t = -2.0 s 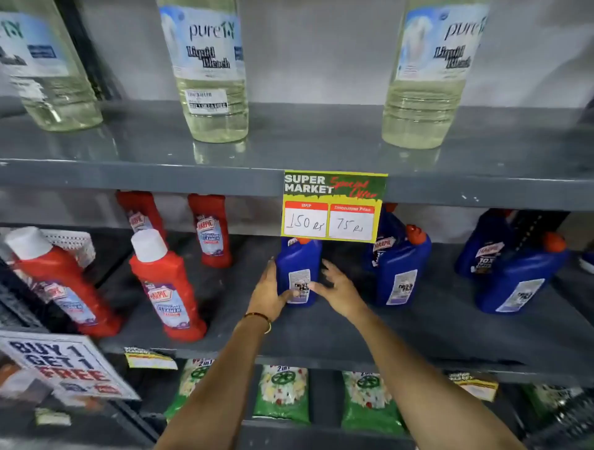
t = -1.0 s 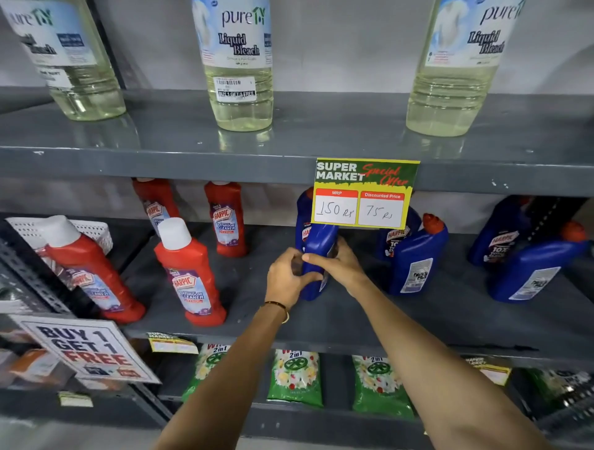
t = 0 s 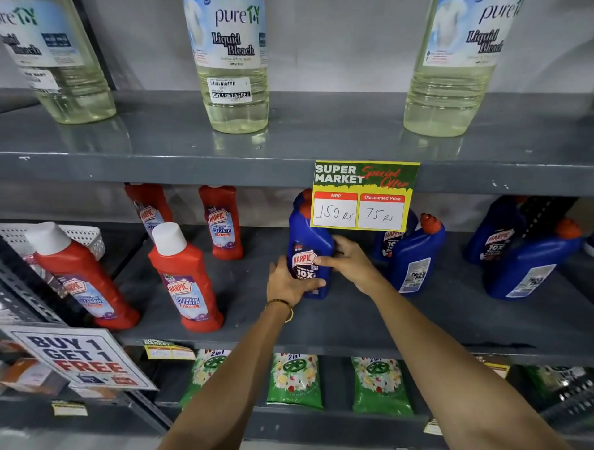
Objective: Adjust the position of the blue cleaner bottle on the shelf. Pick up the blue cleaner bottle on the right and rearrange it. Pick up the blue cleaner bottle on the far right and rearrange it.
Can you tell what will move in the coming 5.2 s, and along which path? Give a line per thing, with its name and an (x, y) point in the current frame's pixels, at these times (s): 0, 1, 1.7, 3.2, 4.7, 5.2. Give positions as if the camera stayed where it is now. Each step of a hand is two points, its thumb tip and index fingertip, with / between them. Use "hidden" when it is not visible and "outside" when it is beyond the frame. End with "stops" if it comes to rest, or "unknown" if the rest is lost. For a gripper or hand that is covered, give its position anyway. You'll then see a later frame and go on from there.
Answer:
blue Harpic cleaner bottle: (416, 257) (416, 257) (416, 258) (427, 251) (412, 264) (412, 264)
blue Harpic cleaner bottle: (530, 264) (530, 264) (530, 264) (530, 264) (530, 261) (516, 260)
left hand: (324, 282)/(298, 263) (316, 303)/(301, 293) (406, 280)/(383, 261) (447, 281)/(419, 260) (472, 306)/(449, 283) (527, 284)/(502, 263)
right hand: (313, 263)/(316, 242) (343, 277)/(365, 259) (421, 267)/(437, 252) (431, 257)/(420, 241) (511, 284)/(529, 284) (536, 266)/(532, 258)

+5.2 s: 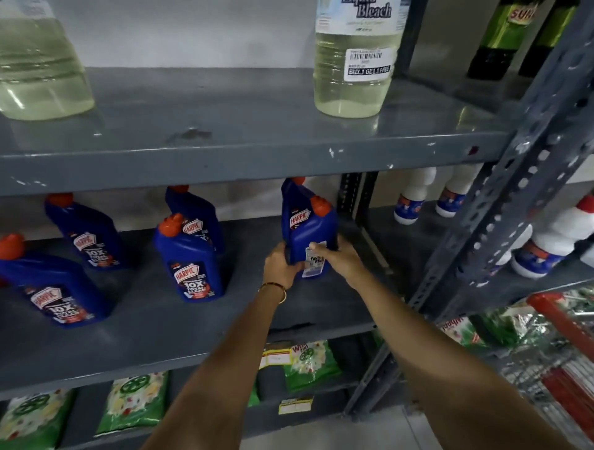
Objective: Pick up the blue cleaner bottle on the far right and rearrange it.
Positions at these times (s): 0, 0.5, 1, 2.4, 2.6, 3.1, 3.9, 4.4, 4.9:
blue Harpic cleaner bottle: (313, 239) (313, 227) (317, 240) (309, 247) (308, 246) (312, 253) (321, 280) stops
left hand: (307, 264)/(293, 245) (316, 251)/(298, 245) (317, 275)/(318, 254) (309, 279)/(296, 265) (307, 281)/(295, 267) (312, 287)/(297, 272) (318, 317)/(302, 300) (319, 316)/(303, 299) (323, 323)/(304, 301)
right hand: (308, 246)/(317, 237) (302, 238)/(309, 217) (315, 244)/(311, 226) (315, 269)/(313, 258) (318, 271)/(318, 257) (322, 279)/(319, 262) (331, 307)/(329, 287) (330, 306)/(331, 284) (331, 316)/(333, 291)

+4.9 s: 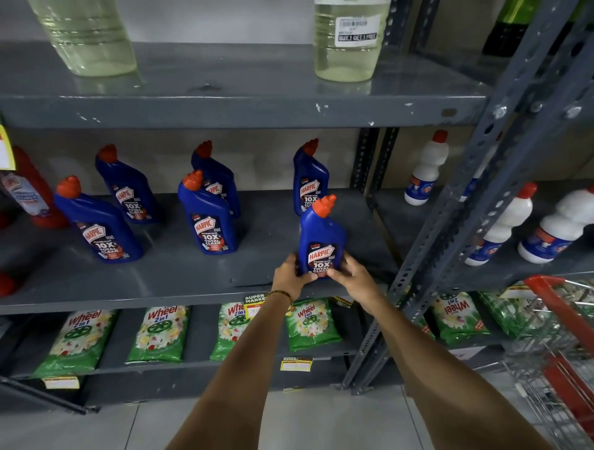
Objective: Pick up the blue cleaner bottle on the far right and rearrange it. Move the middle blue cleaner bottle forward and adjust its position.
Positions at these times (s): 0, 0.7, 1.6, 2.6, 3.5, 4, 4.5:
blue Harpic cleaner bottle: (207, 216) (207, 216) (210, 218) (201, 246) stops
left hand: (318, 278)/(304, 259) (200, 270)/(187, 256) (203, 247)/(200, 237) (192, 280)/(188, 264) (148, 282)/(140, 264) (86, 281)/(82, 267) (95, 251)/(92, 242)
right hand: (326, 274)/(331, 254) (262, 270)/(279, 279) (222, 245)/(229, 233) (215, 275)/(222, 267) (207, 285)/(238, 270) (133, 282)/(167, 278) (113, 253)/(147, 240)

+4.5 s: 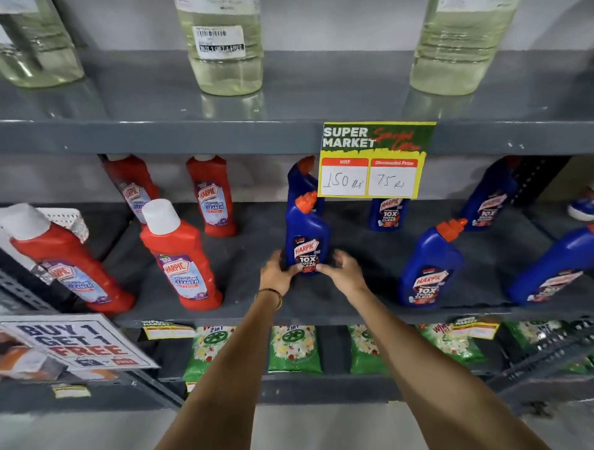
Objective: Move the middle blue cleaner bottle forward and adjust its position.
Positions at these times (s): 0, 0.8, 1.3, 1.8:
blue Harpic cleaner bottle: (307, 238) (312, 264) stops
left hand: (301, 265)/(287, 254) (303, 296)/(292, 284) (301, 300)/(290, 289) (300, 300)/(291, 290)
right hand: (314, 267)/(330, 253) (320, 296)/(328, 285) (319, 302)/(329, 289) (320, 302)/(328, 289)

